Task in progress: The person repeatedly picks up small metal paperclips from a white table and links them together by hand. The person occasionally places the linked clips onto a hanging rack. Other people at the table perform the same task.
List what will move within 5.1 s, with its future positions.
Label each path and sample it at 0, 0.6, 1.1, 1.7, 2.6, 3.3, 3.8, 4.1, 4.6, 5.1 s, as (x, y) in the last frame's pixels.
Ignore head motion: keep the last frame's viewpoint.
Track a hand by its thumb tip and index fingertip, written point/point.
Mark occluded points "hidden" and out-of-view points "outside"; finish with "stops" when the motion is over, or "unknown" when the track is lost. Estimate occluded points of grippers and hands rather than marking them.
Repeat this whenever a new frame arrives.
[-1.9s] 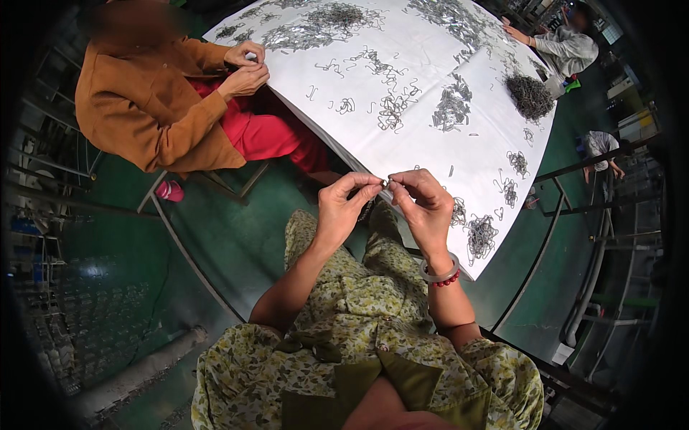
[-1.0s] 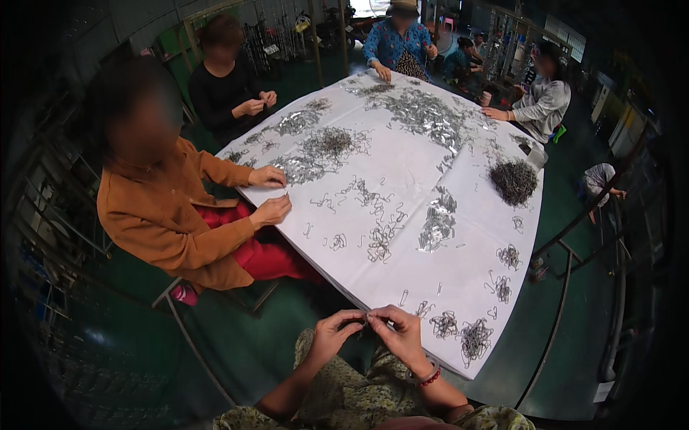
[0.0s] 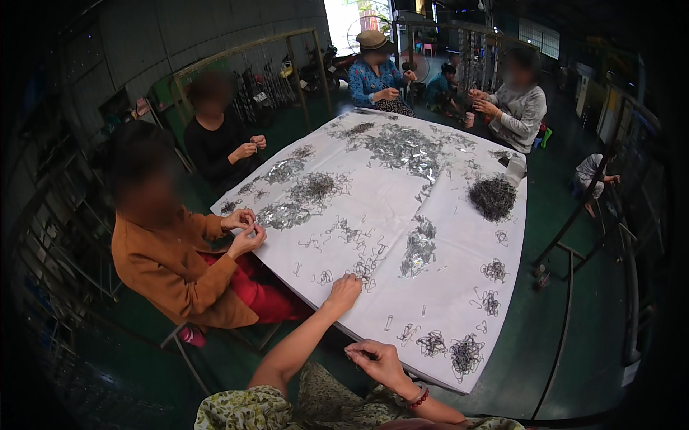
chain of linked metal clips: (348, 356) (345, 355) (353, 346) (348, 349) (358, 330) (347, 352) (342, 353) (341, 350) (344, 330) (339, 340)
small metal wire hook: hidden (354, 292) (351, 335) hidden hidden hidden hidden hidden hidden hidden
small silver clip: hidden hidden hidden hidden (395, 296) (358, 345) hidden hidden hidden hidden
left hand: (354, 287)/(354, 286) (355, 293)/(356, 291) (352, 340)/(352, 335) (342, 339)/(341, 338) (356, 330)/(356, 325) (351, 334)/(353, 327) (351, 284)/(351, 280) (338, 293)/(338, 288) (341, 321)/(339, 315) (338, 327)/(336, 326)
right hand: (349, 355)/(347, 347) (349, 353)/(346, 347) (363, 337)/(360, 331) (385, 321)/(382, 311) (395, 297)/(396, 290) (362, 345)/(362, 338) (354, 340)/(351, 332) (353, 331)/(353, 321) (353, 323)/(352, 314) (405, 281)/(402, 276)

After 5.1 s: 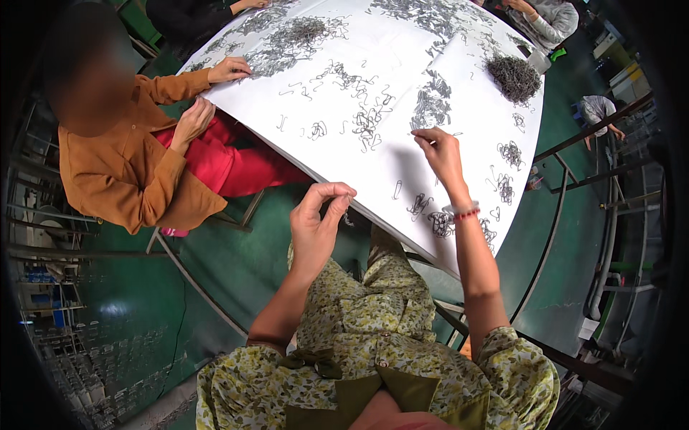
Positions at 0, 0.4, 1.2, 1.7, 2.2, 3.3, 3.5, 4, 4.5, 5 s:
chain of linked metal clips: (348, 213) (346, 216) (366, 219) (355, 228) (355, 229) (347, 229) (346, 232) (280, 285) (132, 394) outside
left hand: (346, 195)/(344, 192) (345, 203)/(344, 200) (359, 218)/(360, 212) (362, 148)/(364, 143) (353, 149)/(352, 145) (339, 211)/(341, 205) (332, 215)/(335, 208) (255, 261)/(246, 252) (125, 393)/(111, 389) unknown
right hand: (417, 141)/(414, 134) (412, 133)/(410, 130) (370, 211)/(369, 207) (364, 227)/(363, 208) (362, 217)/(359, 200) (356, 211)/(352, 202) (352, 215)/(345, 208) (430, 177)/(419, 168) (442, 147)/(438, 140) (430, 137)/(430, 130)

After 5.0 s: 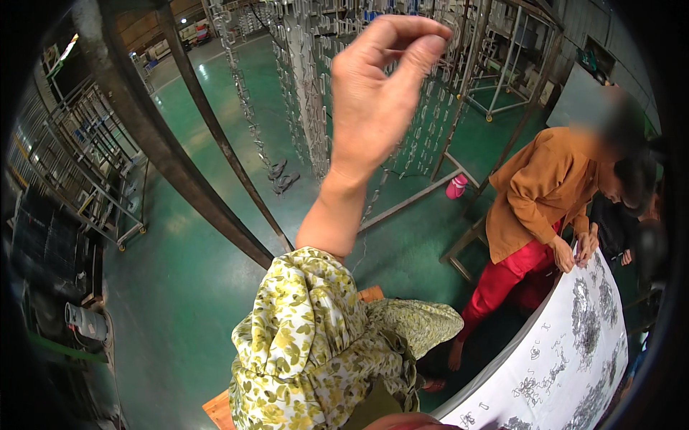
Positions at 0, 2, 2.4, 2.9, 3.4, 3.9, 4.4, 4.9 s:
short chain of linked metal clips: hidden outside outside (481, 428) (485, 423) stops
left hand: (441, 43)/(438, 31) (621, 268)/(618, 237) (512, 415)/(514, 409) (508, 412)/(510, 410) (489, 418)/(489, 416) stops
right hand: (504, 427)/(506, 427) outside/(509, 429) outside outside (483, 428)/(490, 428) stops

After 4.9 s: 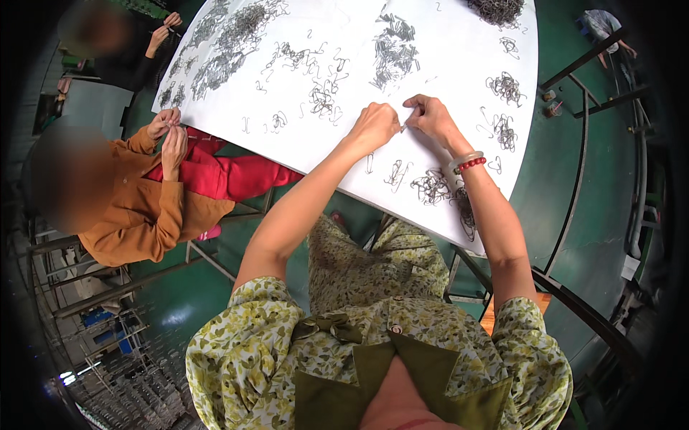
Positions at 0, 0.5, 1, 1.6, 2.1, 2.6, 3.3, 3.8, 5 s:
short chain of linked metal clips: (404, 127) (404, 129) (405, 126) hidden hidden hidden (389, 197) (370, 192) (342, 183)
left hand: (394, 128)/(392, 126) (395, 131)/(394, 129) (394, 125)/(385, 128) (389, 106)/(389, 101) (388, 145)/(395, 136) (338, 133)/(337, 129) (350, 149)/(353, 145) (364, 192)/(363, 184) (337, 188)/(336, 182)
right hand: (412, 121)/(407, 107) (413, 123)/(409, 107) (410, 121)/(408, 111) (463, 152)/(459, 142) (398, 286)/(389, 287) (383, 256)/(379, 252) (394, 197)/(391, 181) (374, 196)/(374, 183) (362, 177)/(360, 172)

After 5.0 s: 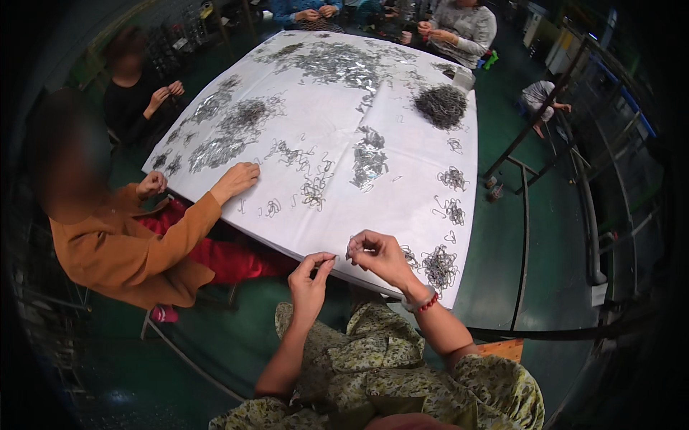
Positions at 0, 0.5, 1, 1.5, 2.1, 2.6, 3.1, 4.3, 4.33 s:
short chain of linked metal clips: (335, 257) (346, 263) (348, 260) (340, 268) (340, 272) (336, 274) (321, 273) stops
left hand: (331, 261)/(330, 256) (340, 263)/(341, 259) (340, 268)/(340, 263) (297, 207)/(295, 210) (306, 216)/(306, 214) (329, 270)/(326, 266) (313, 272)/(312, 270) stops
right hand: (354, 251)/(352, 247) (350, 263)/(350, 258) (352, 258)/(351, 255) (343, 267)/(341, 254) (343, 269)/(340, 259) (341, 273)/(339, 264) (360, 235)/(356, 225) (326, 280)/(320, 272) (325, 279)/(319, 272)

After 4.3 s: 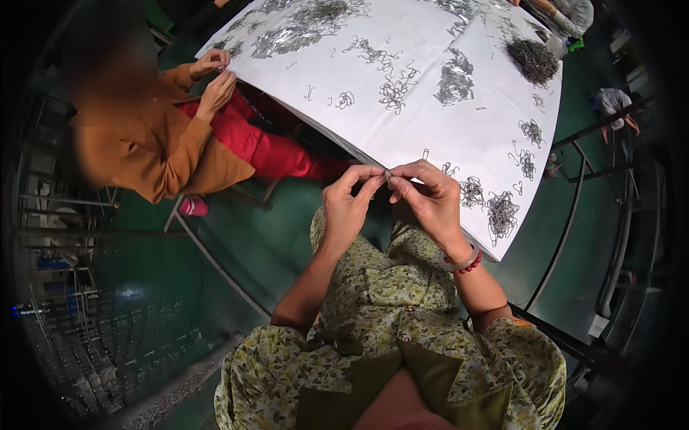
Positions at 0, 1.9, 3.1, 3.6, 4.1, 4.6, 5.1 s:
short chain of linked metal clips: (386, 176) (399, 170) (375, 167) (376, 175) (395, 180) (386, 191) (387, 198)
left hand: (378, 177)/(377, 170) (391, 155)/(393, 150) (373, 167)/(373, 160) (373, 177)/(373, 170) (386, 186)/(387, 179) (373, 103)/(371, 99) (379, 98)/(378, 96)
right hand: (395, 181)/(390, 171) (402, 169)/(400, 157) (452, 118)/(447, 117) (430, 141)/(430, 140) (399, 179)/(399, 174) (388, 192)/(388, 185) (393, 197)/(388, 190)

